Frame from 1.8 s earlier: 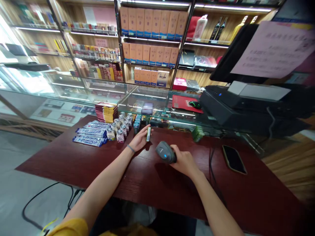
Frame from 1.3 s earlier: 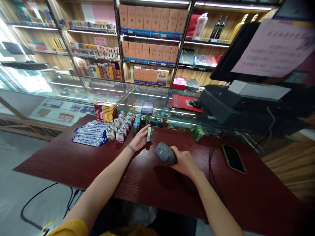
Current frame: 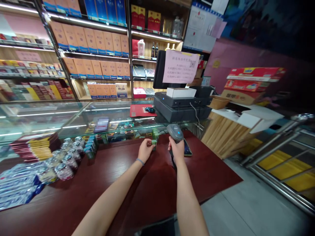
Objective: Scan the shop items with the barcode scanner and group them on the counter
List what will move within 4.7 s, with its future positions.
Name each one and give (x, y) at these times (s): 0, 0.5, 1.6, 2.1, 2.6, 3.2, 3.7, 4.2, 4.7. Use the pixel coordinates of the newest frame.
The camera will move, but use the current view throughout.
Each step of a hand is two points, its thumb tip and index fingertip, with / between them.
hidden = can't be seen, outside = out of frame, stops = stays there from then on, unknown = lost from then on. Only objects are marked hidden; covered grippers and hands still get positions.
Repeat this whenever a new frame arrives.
gray barcode scanner: (175, 133) (176, 133) (158, 136) (138, 146) (138, 146) (134, 153) (142, 148) (150, 143) (157, 138)
green gum pack: (99, 140) (99, 140) (99, 140) (100, 139) (101, 138) (106, 153) (105, 153) (105, 153) (117, 151)
left hand: (155, 145)/(152, 142) (159, 142)/(156, 139) (129, 141)/(124, 138) (109, 143)/(103, 137) (108, 141)/(105, 135) (106, 149)/(105, 144) (103, 150)/(103, 144) (102, 150)/(103, 144) (116, 150)/(114, 147)
right hand: (169, 136)/(173, 137) (170, 136)/(174, 136) (152, 143)/(155, 144) (136, 154)/(137, 146) (136, 154)/(137, 145) (136, 160)/(136, 152) unknown

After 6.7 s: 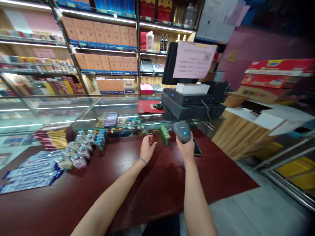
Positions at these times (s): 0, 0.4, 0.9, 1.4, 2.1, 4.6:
gray barcode scanner: (182, 132) (163, 136) (137, 152) (137, 153) (130, 166) (178, 133)
blue gum pack: (100, 145) (100, 145) (100, 145) (103, 145) (109, 149) (156, 129)
left hand: (156, 142)/(153, 137) (116, 143)/(112, 140) (101, 147)/(95, 140) (104, 149)/(103, 141) (106, 147)/(107, 141) (156, 131)/(155, 128)
right hand: (176, 137)/(181, 134) (158, 142)/(163, 136) (138, 159)/(140, 150) (138, 160)/(139, 151) (137, 171)/(131, 159) (171, 136)/(176, 134)

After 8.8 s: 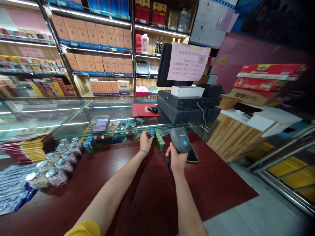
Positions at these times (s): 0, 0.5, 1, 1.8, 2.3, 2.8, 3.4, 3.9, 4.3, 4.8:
gray barcode scanner: (180, 140) (177, 141) (152, 148) (129, 162) (131, 162) (123, 175) (123, 175) (150, 146) (170, 140) (174, 139)
blue gum pack: (89, 146) (89, 146) (89, 146) (89, 146) (90, 149) (99, 154) (99, 153) (112, 151) (144, 139) (152, 138)
left hand: (152, 136)/(150, 133) (151, 139)/(148, 133) (108, 147)/(102, 143) (100, 154)/(92, 142) (93, 153)/(90, 144) (96, 155)/(98, 146) (96, 155)/(96, 143) (113, 153)/(112, 147) (145, 143)/(143, 137) (153, 140)/(151, 136)
right hand: (170, 142)/(171, 148) (168, 143)/(171, 147) (148, 154)/(155, 147) (131, 170)/(132, 160) (132, 170)/(134, 159) (131, 179)/(126, 166) (131, 180)/(125, 169) (146, 155)/(151, 147) (162, 144)/(168, 143) (165, 143)/(171, 141)

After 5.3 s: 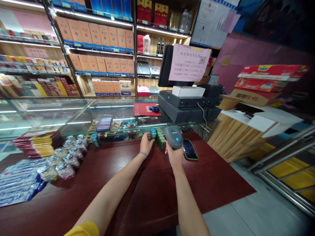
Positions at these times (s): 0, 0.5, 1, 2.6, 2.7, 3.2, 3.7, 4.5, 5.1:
gray barcode scanner: (174, 137) (153, 145) (132, 153) hidden (124, 170) (121, 176) (128, 165) (171, 137) (177, 137)
blue gum pack: (95, 140) (95, 140) (95, 140) (100, 153) (101, 153) (98, 153) (100, 151) (146, 141) (154, 138)
left hand: (154, 140)/(151, 135) (117, 144)/(112, 140) (96, 146)/(91, 143) (97, 147)/(102, 147) (97, 147)/(101, 147) (95, 146)/(102, 144) (97, 148)/(100, 144) (148, 143)/(145, 140) (155, 141)/(152, 136)

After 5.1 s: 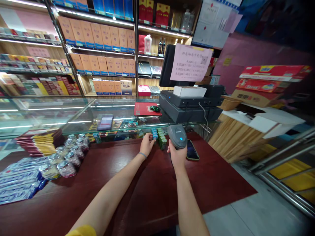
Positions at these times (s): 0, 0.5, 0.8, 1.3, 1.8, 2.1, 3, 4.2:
gray barcode scanner: (178, 137) (170, 137) (157, 141) (137, 152) (136, 154) (135, 157) (124, 172) (175, 137)
blue gum pack: (97, 138) (97, 138) (97, 138) (97, 138) (98, 137) (100, 144) (98, 150) (138, 145)
left hand: (156, 141)/(153, 136) (148, 143)/(144, 136) (114, 141)/(108, 137) (102, 140)/(93, 134) (102, 139)/(96, 135) (100, 143)/(101, 140) (97, 148)/(99, 144) (139, 147)/(137, 143)
right hand: (168, 140)/(175, 140) (163, 142)/(168, 140) (152, 148)/(157, 142) (136, 161)/(139, 152) (135, 161)/(138, 153) (135, 163)/(137, 151) (133, 176)/(126, 166) (165, 141)/(171, 141)

